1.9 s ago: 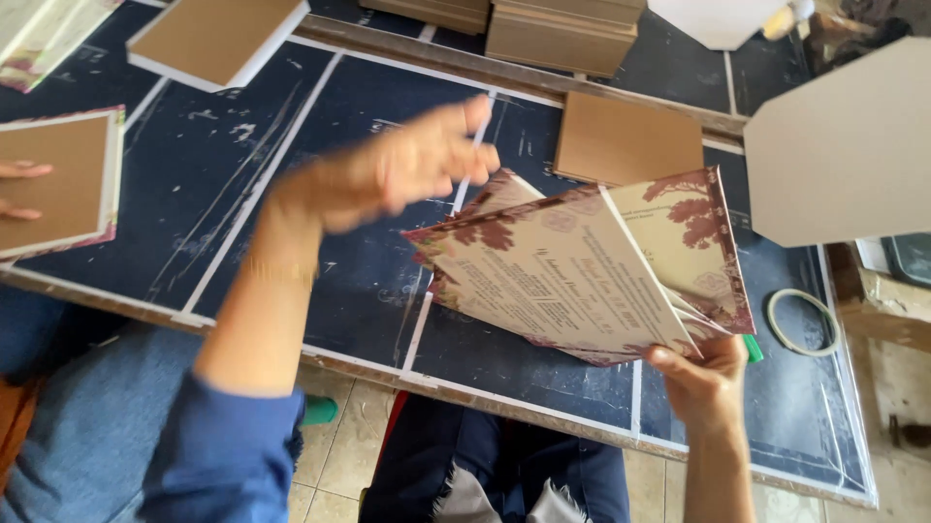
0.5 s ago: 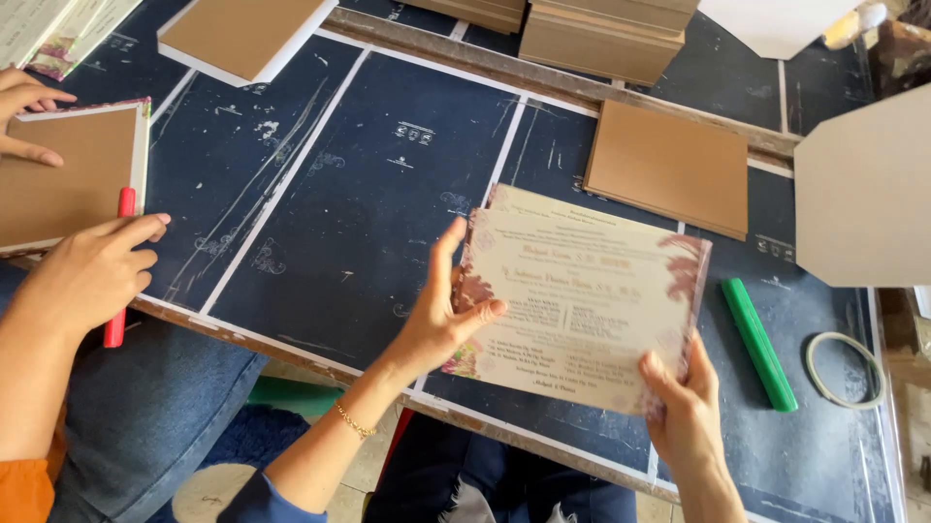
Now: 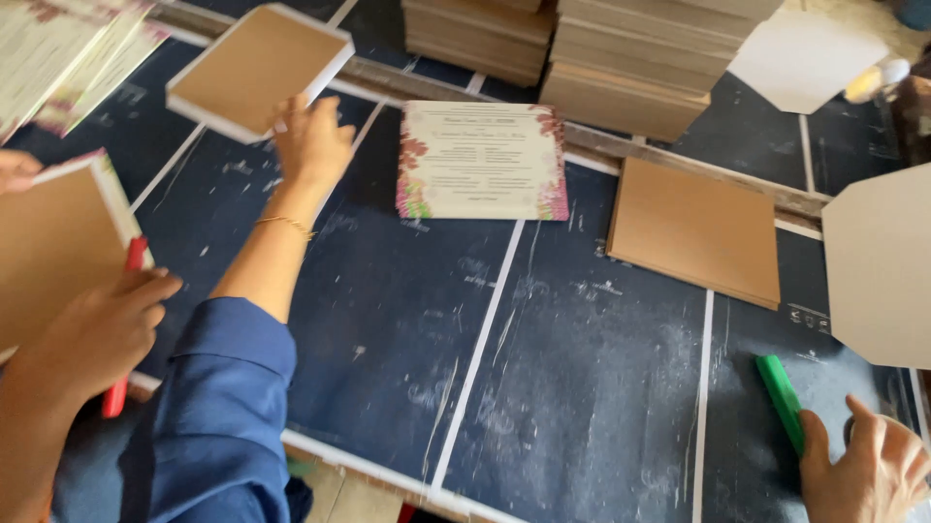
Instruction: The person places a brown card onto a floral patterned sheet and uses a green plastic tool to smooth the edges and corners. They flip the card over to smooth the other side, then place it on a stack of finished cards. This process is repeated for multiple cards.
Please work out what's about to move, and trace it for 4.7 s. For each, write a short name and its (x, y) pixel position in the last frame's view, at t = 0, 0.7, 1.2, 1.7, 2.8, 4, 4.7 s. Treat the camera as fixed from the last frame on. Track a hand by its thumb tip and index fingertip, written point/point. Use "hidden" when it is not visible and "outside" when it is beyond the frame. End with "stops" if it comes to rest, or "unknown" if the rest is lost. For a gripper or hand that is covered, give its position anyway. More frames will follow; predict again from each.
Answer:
green plastic smoothing tool: (783, 404) (763, 401) (764, 394) (762, 391) (722, 508) outside outside
brown card with floral cover sheet: (259, 71) (257, 70) (261, 70) (436, 152) (620, 472) (604, 442) (615, 455)
left hand: (347, 125)/(340, 106) (282, 123)/(282, 116) (283, 113)/(283, 111) (391, 233)/(387, 245) (657, 472)/(646, 416) (560, 450)/(572, 407) (578, 461)/(559, 384)
right hand: (806, 409)/(838, 399) (771, 416)/(790, 409) (772, 411)/(791, 404) (780, 429)/(784, 392) (693, 490)/(699, 469) (571, 521)/(561, 491) outside/(637, 510)

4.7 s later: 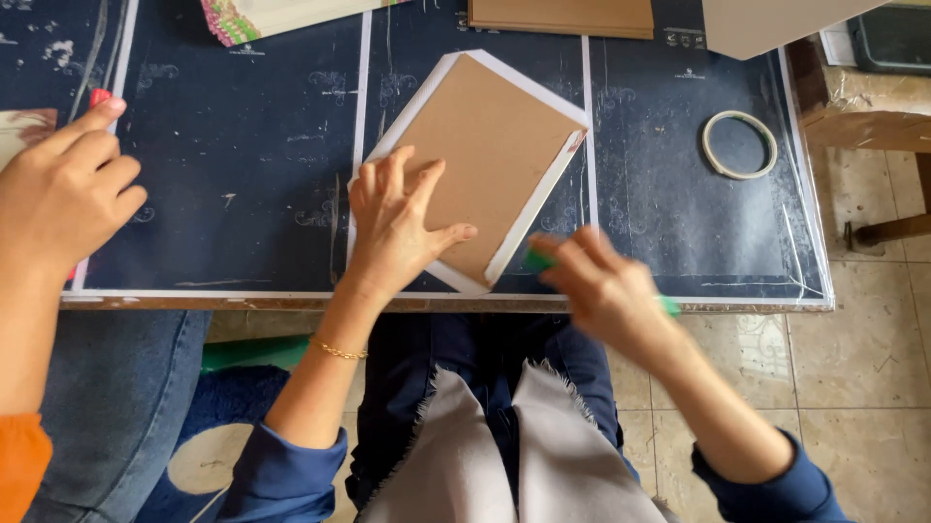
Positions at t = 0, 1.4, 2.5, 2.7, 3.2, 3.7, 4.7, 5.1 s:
green plastic smoothing tool: (599, 282) (677, 280) (590, 285) (653, 224) (618, 324) (699, 285) (667, 208) (626, 235)
brown card with floral cover sheet: (470, 170) (517, 220) (514, 159) (512, 161) (540, 185) (534, 228) (520, 164) (519, 163)
left hand: (478, 229)/(440, 162) (543, 343)/(558, 268) (545, 264)/(537, 200) (535, 246)/(540, 204) (478, 177)/(466, 140) (552, 323)/(550, 296) (549, 249)/(540, 186) (530, 256)/(525, 199)
right hand: (539, 274)/(528, 238) (615, 295)/(623, 267) (562, 264)/(559, 231) (616, 214)/(624, 180) (553, 322)/(574, 283) (645, 300)/(653, 285) (619, 196)/(620, 163) (586, 220)/(587, 192)

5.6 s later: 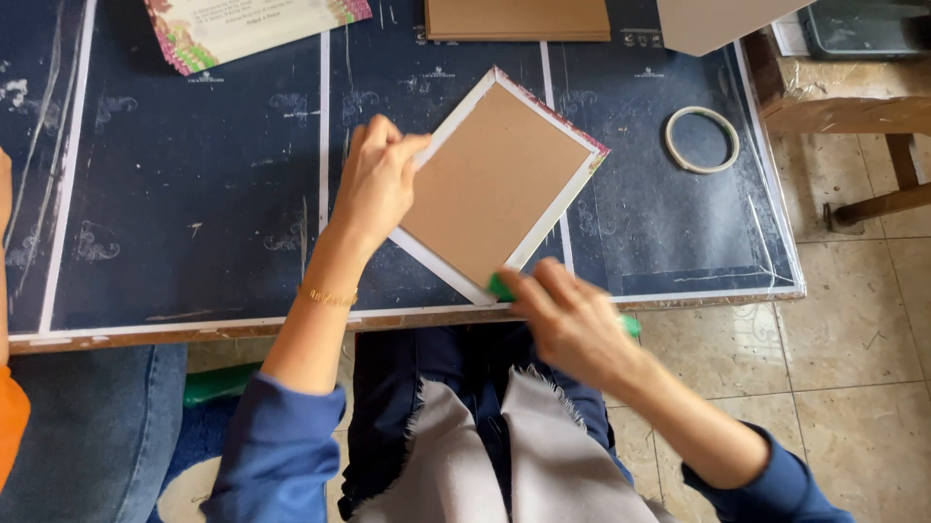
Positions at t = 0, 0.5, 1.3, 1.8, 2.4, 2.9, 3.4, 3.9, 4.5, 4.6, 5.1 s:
green plastic smoothing tool: (564, 307) (654, 271) (639, 299) (638, 337) (701, 205) (602, 252) (623, 231) (626, 214) (622, 263) (658, 252) (565, 273)
brown card with floral cover sheet: (492, 185) (512, 212) (512, 212) (514, 239) (491, 174) (489, 162) (488, 155) (485, 166) (511, 181) (501, 163) (494, 207)
left hand: (416, 170)/(432, 150) (438, 284)/(445, 265) (453, 311)/(461, 277) (517, 319)/(517, 315) (565, 256)/(554, 195) (559, 241)/(546, 186) (526, 262)/(521, 211) (482, 246)/(515, 218) (456, 161)/(414, 119) (437, 116)/(416, 102) (506, 331)/(495, 310)
right hand: (515, 302)/(500, 267) (598, 279)/(597, 251) (600, 315)/(594, 291) (615, 341)/(599, 323) (651, 211)/(672, 180) (573, 233)/(567, 204) (587, 224)/(589, 191) (589, 212)/(594, 184) (600, 257)/(601, 224) (636, 250)/(643, 219) (547, 275)/(512, 256)

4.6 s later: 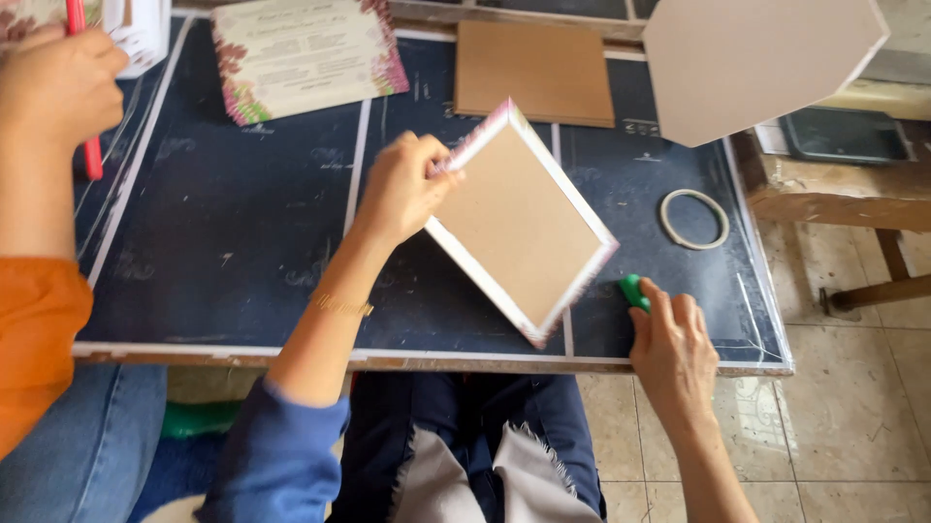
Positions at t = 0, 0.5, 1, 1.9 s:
green plastic smoothing tool: (658, 317) (570, 329) (508, 213) (500, 45)
brown card with floral cover sheet: (516, 225) (509, 263) (505, 277) (319, 46)
left hand: (463, 181)/(446, 168) (513, 379)/(503, 358) (499, 387)/(497, 373) (198, 198)/(193, 171)
right hand: (637, 313)/(643, 285) (553, 330)/(521, 309) (489, 194)/(472, 183) (457, 17)/(461, 35)

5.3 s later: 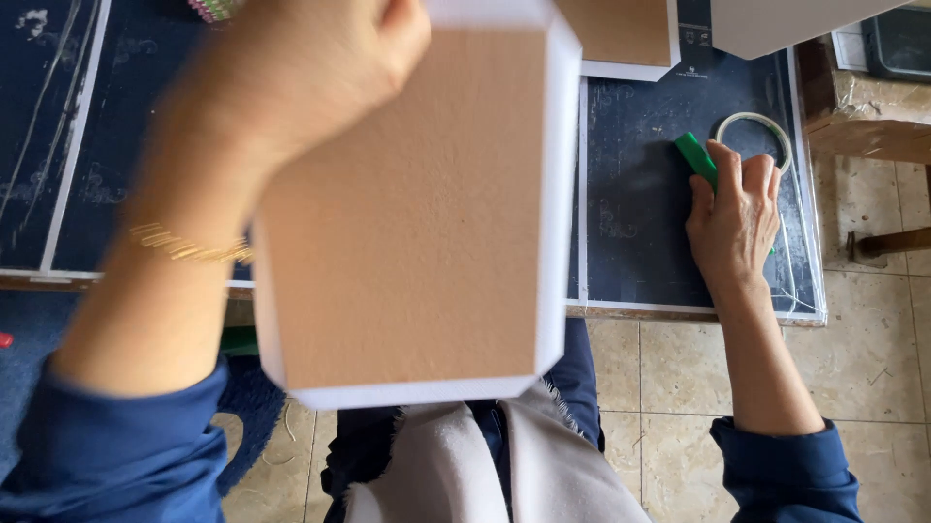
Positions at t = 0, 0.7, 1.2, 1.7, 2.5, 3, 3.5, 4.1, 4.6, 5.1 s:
green plastic smoothing tool: (720, 182) (631, 253) (557, 240) (580, 199) (540, 223) (560, 316) (663, 315) (651, 239) (662, 207) (599, 253)
brown card with floral cover sheet: (415, 203) (428, 185) (422, 176) (424, 151) (419, 156) (465, 181) (497, 244) (489, 182) stops
left hand: (371, 9)/(341, 33) (497, 263)/(487, 261) (516, 240)/(501, 183) (509, 229)/(497, 173) (435, 232)/(454, 207) (400, 173)/(386, 139) (514, 320)/(516, 314) (571, 232)/(548, 157) (519, 274)/(524, 211) (464, 258)/(485, 233)
right hand: (701, 178)/(712, 150) (611, 245)/(619, 220) (537, 228)/(528, 188) (553, 187)/(550, 152) (515, 218)/(508, 180) (487, 335)/(507, 275) (619, 312)/(621, 315) (602, 223)/(605, 198) (622, 181)/(633, 148) (561, 225)/(565, 194)

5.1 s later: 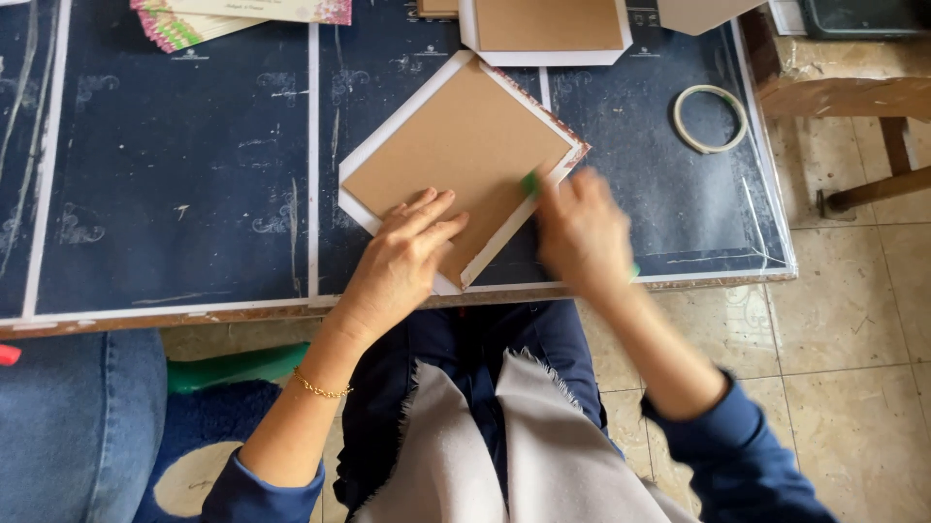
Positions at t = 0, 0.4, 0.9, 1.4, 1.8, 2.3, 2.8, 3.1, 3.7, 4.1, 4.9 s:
green plastic smoothing tool: (579, 227) (599, 194) (562, 289) (616, 325) (633, 266) (636, 229) (615, 222) (623, 221) (602, 309) (660, 310) (670, 305)
brown card with floral cover sheet: (463, 171) (461, 169) (472, 174) (494, 216) (483, 206) (477, 162) (467, 161) (469, 164) (498, 183) (526, 225) (524, 232)
left hand: (450, 246)/(468, 220) (443, 230)/(459, 213) (425, 208)/(411, 167) (514, 306)/(511, 285) (519, 317)/(514, 280) (569, 216)/(541, 151) (529, 257)/(514, 197) (506, 236)/(513, 199) (381, 170)/(407, 143) (428, 281)/(433, 269) (475, 287)/(479, 300)
right hand: (539, 204)/(540, 173) (561, 179)/(564, 146) (515, 284)/(491, 254) (587, 313)/(571, 299) (576, 291)/(583, 265) (591, 216)/(582, 188) (575, 201)/(577, 163) (586, 197)/(593, 162) (531, 318)/(558, 273) (639, 291)/(627, 268) (645, 294)/(626, 278)

